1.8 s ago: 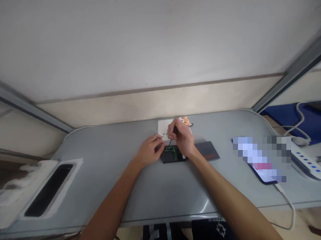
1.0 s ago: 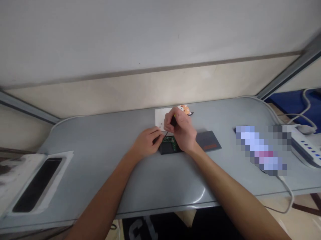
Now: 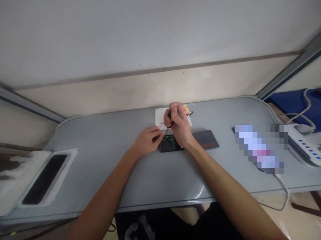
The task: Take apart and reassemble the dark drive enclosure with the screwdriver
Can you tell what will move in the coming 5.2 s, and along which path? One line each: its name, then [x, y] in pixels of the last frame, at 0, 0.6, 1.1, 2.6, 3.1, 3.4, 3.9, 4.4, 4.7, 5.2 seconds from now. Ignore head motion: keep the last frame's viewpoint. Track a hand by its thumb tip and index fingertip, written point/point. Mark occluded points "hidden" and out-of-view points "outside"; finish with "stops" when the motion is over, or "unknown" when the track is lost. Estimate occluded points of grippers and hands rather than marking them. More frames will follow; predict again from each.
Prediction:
right hand: [173, 106]/[171, 111] [177, 103]/[178, 111] [179, 102]/[175, 109] [183, 101]/[175, 112] [183, 99]/[174, 109] [180, 103]/[179, 111] [179, 104]/[176, 112] [176, 104]/[173, 111] [175, 105]/[170, 114] [179, 102]/[173, 112]

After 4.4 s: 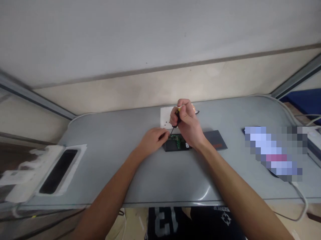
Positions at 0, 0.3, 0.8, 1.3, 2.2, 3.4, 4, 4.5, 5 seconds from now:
right hand: [182, 102]/[178, 110] [181, 104]/[176, 112] [185, 101]/[179, 110] [184, 102]/[180, 110] [186, 101]/[185, 108] [180, 105]/[172, 109] [185, 99]/[177, 110] [182, 102]/[177, 111] [184, 102]/[180, 109]

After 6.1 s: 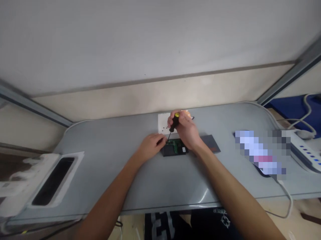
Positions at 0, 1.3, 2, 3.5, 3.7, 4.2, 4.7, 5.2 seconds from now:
black and yellow screwdriver: [175, 123] [178, 123] [177, 122] [217, 108] [221, 109] [205, 145] [197, 147] [200, 147]
green circuit board: [175, 146] [175, 146] [175, 146] [177, 143] [175, 144] [185, 162] [187, 166] [187, 166]
left hand: [166, 139]/[165, 144] [165, 138]/[164, 144] [165, 138]/[163, 144] [181, 148]/[180, 134] [178, 151]/[178, 136] [189, 171]/[189, 153] [173, 153]/[176, 146] [162, 151]/[164, 145]
right hand: [179, 111]/[173, 118] [183, 110]/[179, 119] [182, 111]/[177, 119] [229, 94]/[215, 103] [218, 101]/[210, 108] [201, 144]/[199, 142] [193, 145]/[192, 145] [198, 150]/[192, 144]

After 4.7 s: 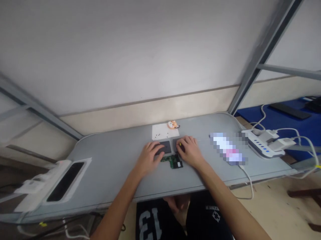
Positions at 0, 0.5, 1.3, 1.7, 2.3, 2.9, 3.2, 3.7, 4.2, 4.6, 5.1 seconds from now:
left hand: [163, 152]/[165, 147] [156, 153]/[157, 148] [164, 161]/[166, 157] [163, 159]/[163, 158] [151, 147]/[152, 141] [156, 154]/[156, 146] stops

